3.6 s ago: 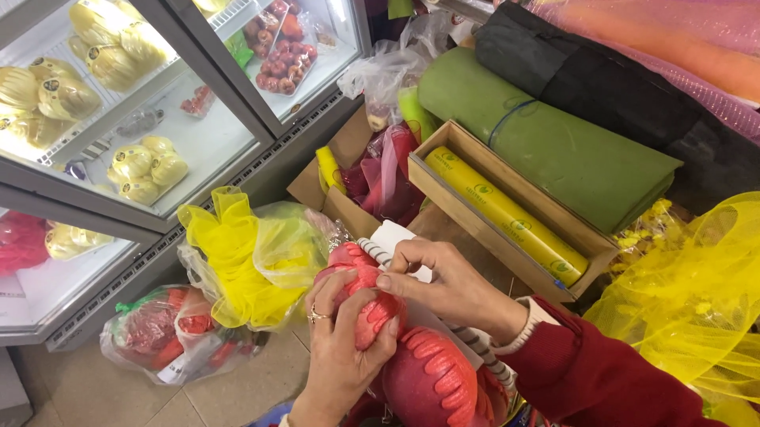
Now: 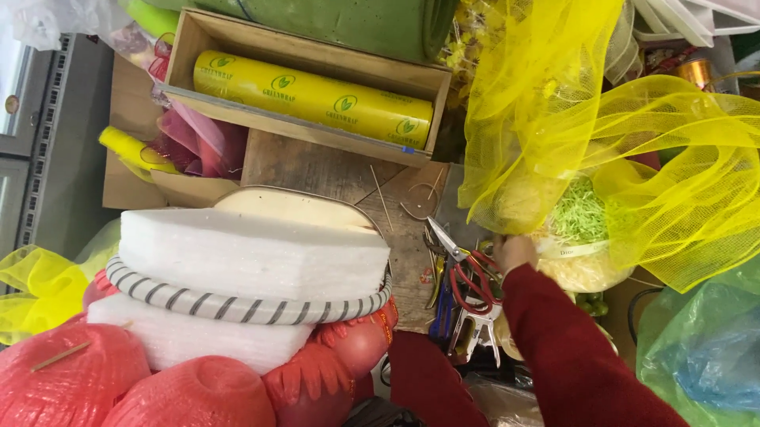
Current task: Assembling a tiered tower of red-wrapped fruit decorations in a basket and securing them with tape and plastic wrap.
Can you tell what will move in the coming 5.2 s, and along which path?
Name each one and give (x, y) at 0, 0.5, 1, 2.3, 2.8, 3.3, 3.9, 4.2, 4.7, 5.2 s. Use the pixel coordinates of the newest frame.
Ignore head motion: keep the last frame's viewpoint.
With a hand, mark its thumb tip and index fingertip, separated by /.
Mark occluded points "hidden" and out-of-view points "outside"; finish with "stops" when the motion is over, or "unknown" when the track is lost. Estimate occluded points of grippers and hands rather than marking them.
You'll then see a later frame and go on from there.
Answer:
right hand: (490, 248)/(496, 253) (482, 217)/(472, 212) (447, 411)/(432, 408) unknown

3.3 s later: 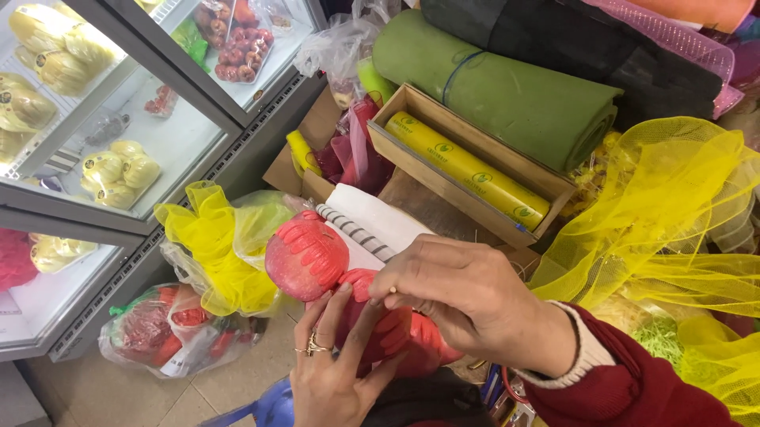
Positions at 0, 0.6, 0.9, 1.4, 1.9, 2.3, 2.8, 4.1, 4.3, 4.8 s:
thin wooden skewer: (393, 288) (397, 291) (407, 286) (438, 286) (438, 287) (428, 294) (402, 298) (382, 293) hidden hidden
left hand: (403, 342)/(375, 300) (401, 340)/(374, 302) (400, 339)/(375, 302) (403, 342)/(372, 305) (404, 341)/(375, 303) (403, 339)/(373, 304) (403, 343)/(374, 304) (390, 349)/(375, 304) stops
right hand: (389, 300)/(373, 298) (381, 301)/(395, 289) (390, 295)/(391, 288) (421, 299)/(422, 283) (421, 299)/(421, 282) (396, 309)/(421, 295) (380, 302)/(393, 294) (391, 290)/(387, 290) (385, 285)/(378, 287) (385, 292)/(383, 288)

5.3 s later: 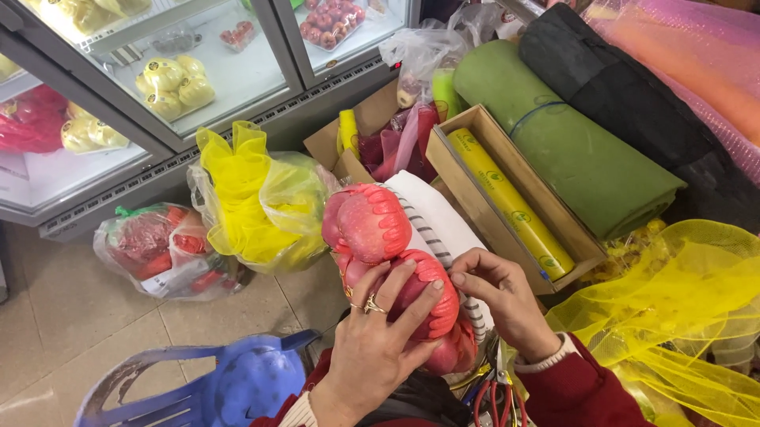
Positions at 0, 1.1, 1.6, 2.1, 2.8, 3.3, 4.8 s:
wooden dispenser box with yellow plastic wrap roll: (512, 199) (512, 199) (512, 199) (512, 199) (501, 201) (486, 216) (356, 198)
left hand: (437, 336)/(438, 287) (292, 234)/(282, 218) (302, 204)/(299, 199) (428, 127)/(417, 119) (456, 136)/(445, 126) (428, 160)/(423, 150) (396, 112)/(385, 113)
right hand: (452, 276)/(454, 280) (496, 401)/(484, 410) (464, 408)/(459, 411) (551, 273)/(561, 298) (545, 270)/(548, 286) (531, 291)/(534, 306) (552, 316)/(550, 324)

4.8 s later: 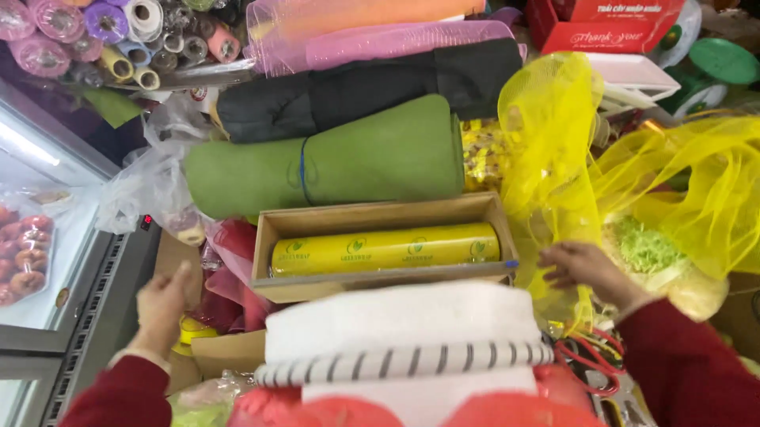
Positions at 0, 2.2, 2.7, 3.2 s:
left hand: (189, 265)/(181, 279) outside outside outside
right hand: (541, 249)/(541, 254) outside unknown

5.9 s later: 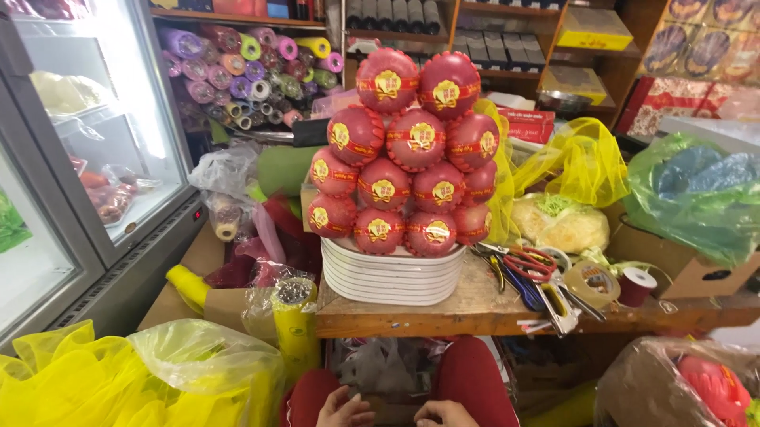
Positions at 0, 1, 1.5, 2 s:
left hand: (361, 393)/(347, 392) (353, 399)/(347, 389) outside outside

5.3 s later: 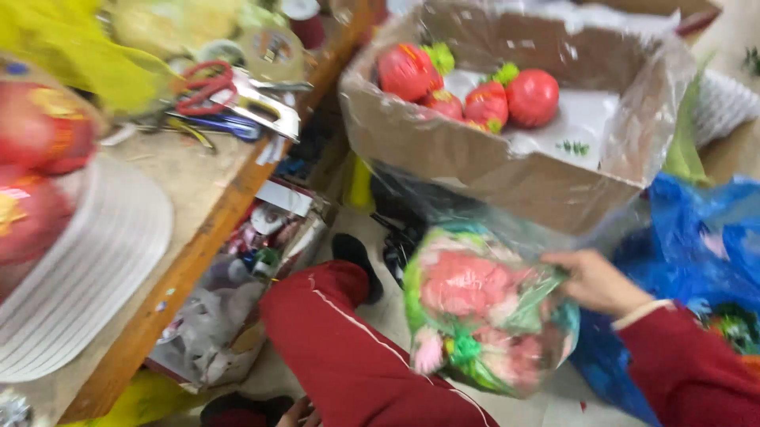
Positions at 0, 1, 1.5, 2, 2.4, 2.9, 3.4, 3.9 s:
clear green bag of artificial flowers: (487, 311) (246, 378) outside outside outside outside outside outside
pink artificial flower: hidden hidden hidden hidden (124, 266) (178, 315) (208, 384) (194, 388)
left hand: (322, 407)/(317, 394) (192, 419)/(182, 405) outside outside/(110, 419) outside/(77, 416) outside/(78, 418) outside outside
right hand: (555, 286)/(533, 271) (300, 316)/(290, 307) (140, 426)/outside (154, 380)/(138, 348) (161, 248)/(140, 258) (184, 301)/(151, 288) (144, 372)/(150, 333) (109, 353)/(111, 330)

